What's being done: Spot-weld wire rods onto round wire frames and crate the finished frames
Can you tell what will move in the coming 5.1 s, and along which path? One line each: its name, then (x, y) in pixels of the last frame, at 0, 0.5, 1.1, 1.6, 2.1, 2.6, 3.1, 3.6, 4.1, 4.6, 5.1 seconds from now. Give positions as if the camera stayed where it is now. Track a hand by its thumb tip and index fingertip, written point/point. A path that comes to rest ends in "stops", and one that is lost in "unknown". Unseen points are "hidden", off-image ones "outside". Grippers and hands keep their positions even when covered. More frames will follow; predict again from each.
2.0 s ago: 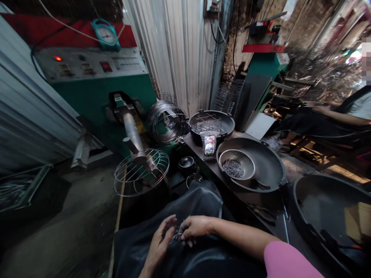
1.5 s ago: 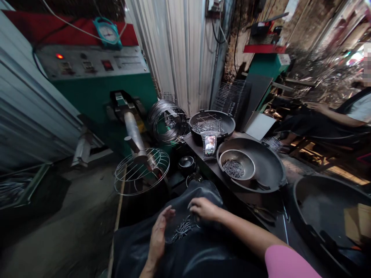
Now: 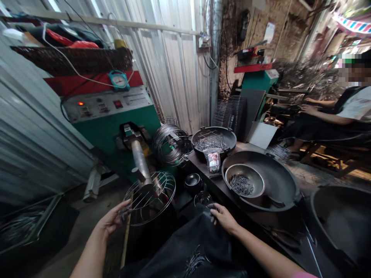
round wire frame: (150, 198) (147, 201) (143, 204) (142, 204) (142, 204) (142, 204) (139, 206) (139, 205) (136, 206) (137, 206) (138, 201)
left hand: (130, 203)/(130, 203) (129, 210)/(126, 213) (128, 213)/(120, 220) unknown
right hand: (209, 210)/(208, 209) (209, 214)/(209, 215) (209, 209)/(208, 209) (203, 247)/(199, 247) (202, 242)/(200, 243) (206, 242)/(203, 245) (206, 240)/(202, 242) (207, 225)/(201, 223) (204, 225)/(202, 225) (204, 223)/(205, 224) (163, 205)/(163, 205)

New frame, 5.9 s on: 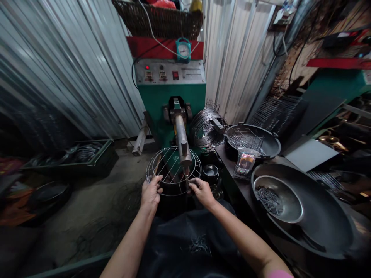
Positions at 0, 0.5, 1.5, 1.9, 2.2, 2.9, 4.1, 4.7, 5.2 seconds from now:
round wire frame: (174, 171) (174, 172) (172, 176) (172, 178) (168, 183) (167, 188) (169, 184) (171, 179) (171, 177)
left hand: (163, 176)/(155, 178) (164, 175)/(158, 178) (151, 176)/(151, 181) (158, 171)/(159, 169) (152, 182)/(150, 181) (151, 191)/(147, 194) (154, 188)/(146, 192) (157, 183)/(149, 186) (158, 180)/(149, 184)
right hand: (189, 184)/(188, 184) (190, 181)/(188, 181) (220, 230)/(214, 225) (221, 227)/(214, 224) (220, 231)/(215, 222) (223, 226)/(221, 224) (198, 195)/(196, 194) (190, 192)/(189, 193) (191, 187)/(189, 188)

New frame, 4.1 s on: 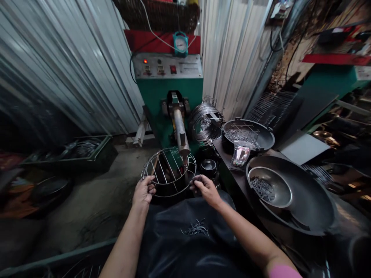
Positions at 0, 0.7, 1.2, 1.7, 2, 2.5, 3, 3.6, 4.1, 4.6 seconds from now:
round wire frame: (169, 172) (171, 168) (171, 166) (172, 166) (172, 166) (172, 168) (172, 169) (172, 168) (172, 165) (173, 163)
left hand: (155, 176)/(148, 180) (158, 171)/(150, 175) (158, 169)/(150, 173) (159, 165)/(151, 170) (159, 166)/(152, 170) unknown
right hand: (196, 181)/(194, 181) (189, 180)/(187, 181) (189, 175)/(188, 176) (188, 170)/(187, 171) (189, 170)/(188, 171) (200, 172)/(197, 170) (217, 200)/(215, 195) (192, 173)/(190, 172) (188, 175)/(186, 176) (189, 171)/(187, 172)

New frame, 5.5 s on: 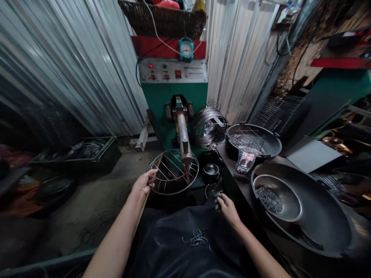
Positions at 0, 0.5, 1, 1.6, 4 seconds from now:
right hand: (215, 196)/(212, 196) (190, 183)/(186, 185) (189, 180)/(186, 181) (189, 175)/(186, 177) (197, 183)/(195, 183)

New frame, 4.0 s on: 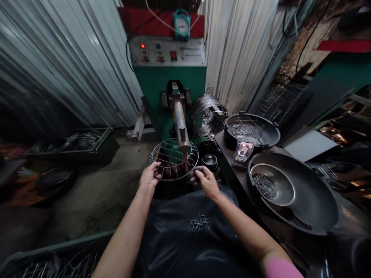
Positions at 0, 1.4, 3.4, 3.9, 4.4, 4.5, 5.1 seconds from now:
round wire frame: (174, 160) (175, 160) hidden hidden (182, 163) (185, 161) (185, 168)
right hand: (196, 173)/(194, 172) (189, 171)/(187, 171) (221, 200)/(217, 196) (222, 199)/(218, 195) (220, 198)/(217, 195) (220, 193)/(218, 191) (196, 159)/(195, 161)

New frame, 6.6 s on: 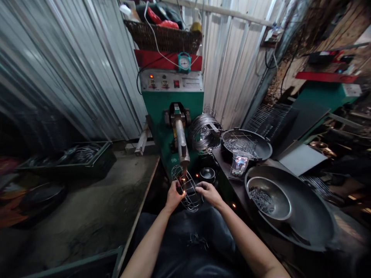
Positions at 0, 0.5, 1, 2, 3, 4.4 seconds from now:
left hand: (186, 193)/(181, 185) (189, 192)/(181, 183) (188, 189)/(181, 182) (184, 184)/(179, 184) (185, 190)/(182, 186) (181, 182)/(182, 184)
right hand: (197, 189)/(197, 191) (194, 184)/(194, 187) (194, 183)/(194, 185) (194, 182)/(194, 185) (198, 197)/(198, 199) (193, 183)/(194, 186)

